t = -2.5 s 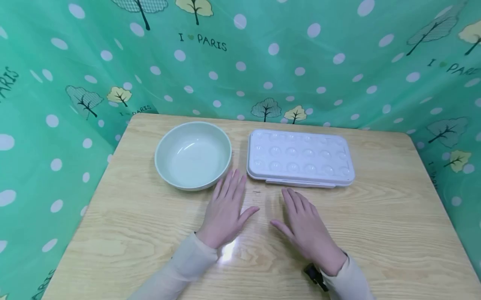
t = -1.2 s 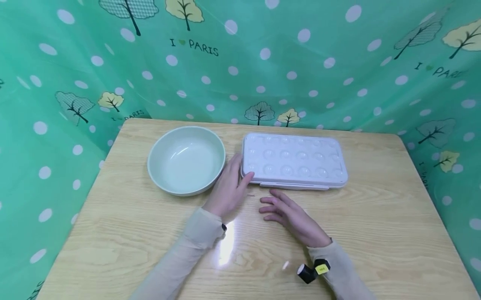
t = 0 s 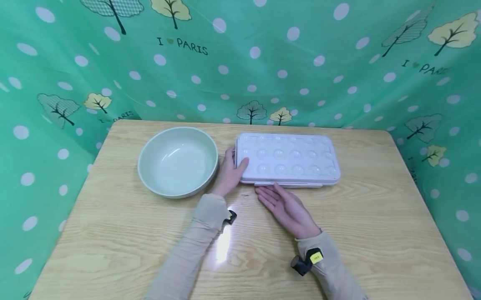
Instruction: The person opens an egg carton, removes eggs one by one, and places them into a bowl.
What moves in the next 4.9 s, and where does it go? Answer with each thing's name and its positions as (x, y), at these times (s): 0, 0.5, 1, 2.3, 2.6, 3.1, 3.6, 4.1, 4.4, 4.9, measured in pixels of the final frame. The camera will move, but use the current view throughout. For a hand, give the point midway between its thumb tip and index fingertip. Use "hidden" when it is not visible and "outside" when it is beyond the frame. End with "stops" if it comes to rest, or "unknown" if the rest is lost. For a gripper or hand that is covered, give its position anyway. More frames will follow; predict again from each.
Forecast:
right hand: (268, 184) (268, 181) (266, 184) (267, 184) (279, 184) (299, 184) (305, 182) stops

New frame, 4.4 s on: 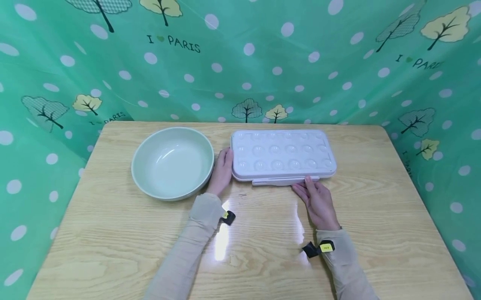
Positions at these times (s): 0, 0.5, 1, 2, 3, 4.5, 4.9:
white plastic egg carton lid: (283, 152) (283, 152) (284, 152) (287, 147) (294, 136) (287, 116) (285, 114)
right hand: (304, 177) (304, 177) (307, 176) (314, 166) (325, 140) (319, 99) (318, 94)

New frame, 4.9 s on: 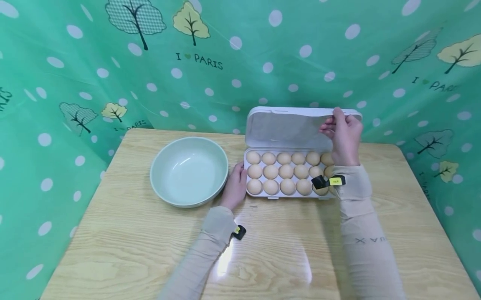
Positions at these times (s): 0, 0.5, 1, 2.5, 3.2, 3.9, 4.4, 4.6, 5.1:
white plastic egg carton lid: (301, 127) (299, 125) (298, 124) (293, 120) stops
left hand: (242, 165) (242, 165) (243, 165) (243, 166) (242, 165) (243, 167) (247, 171) (241, 167) (211, 161)
right hand: (333, 110) (330, 104) (328, 100) (319, 95) (328, 92) (305, 130) (275, 161) (266, 165) (260, 173)

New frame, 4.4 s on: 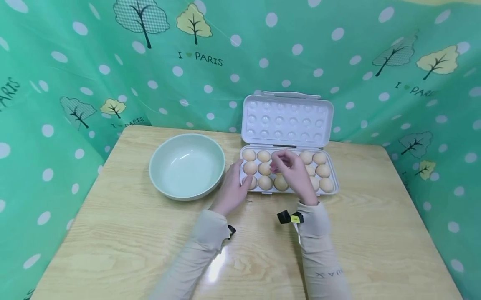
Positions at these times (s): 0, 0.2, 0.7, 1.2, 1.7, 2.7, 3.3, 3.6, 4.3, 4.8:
light brown egg: (252, 182) (252, 182) (252, 182) (250, 181) (249, 180) (247, 169) (236, 169) (233, 168) (211, 165) (200, 168)
left hand: (243, 167) (238, 162) (209, 155) (215, 162) (217, 164) (225, 166) (235, 170) (232, 168) (209, 164) (198, 167)
right hand: (270, 157) (261, 160) (256, 168) (246, 181) (244, 181) (241, 167) (234, 168) (234, 167) (247, 162) (246, 164)

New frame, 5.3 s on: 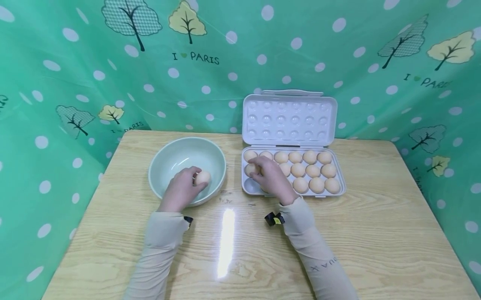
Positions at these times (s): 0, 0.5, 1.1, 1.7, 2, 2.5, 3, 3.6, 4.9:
light brown egg: (251, 170) (251, 170) (251, 171) (247, 167) (245, 166) (242, 167) (239, 168) (225, 161) (195, 170)
left hand: (200, 178) (199, 180) (198, 175) (204, 158) (219, 160) (235, 166) (237, 168) (222, 162) (191, 168)
right hand: (246, 168) (246, 171) (247, 172) (242, 168) (240, 166) (236, 166) (234, 166) (241, 160) (261, 171)

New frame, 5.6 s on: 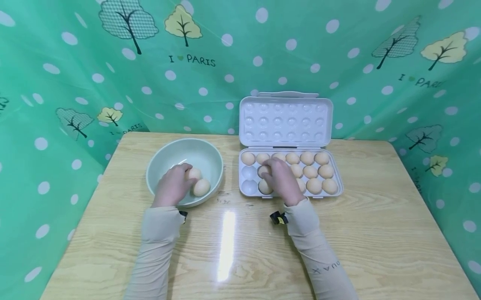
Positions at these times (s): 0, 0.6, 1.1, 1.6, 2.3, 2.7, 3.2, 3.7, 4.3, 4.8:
light brown egg: (264, 172) (264, 172) (262, 166) (256, 167) (246, 169) (241, 170) (237, 171) (224, 164) (203, 163) (187, 164)
left hand: (189, 173) (191, 174) (189, 167) (211, 165) (231, 170) (236, 172) (234, 172) (222, 165) (200, 164) (184, 163)
right hand: (260, 169) (261, 168) (259, 164) (253, 166) (243, 168) (240, 170) (236, 170) (239, 167) (249, 164) (249, 158)

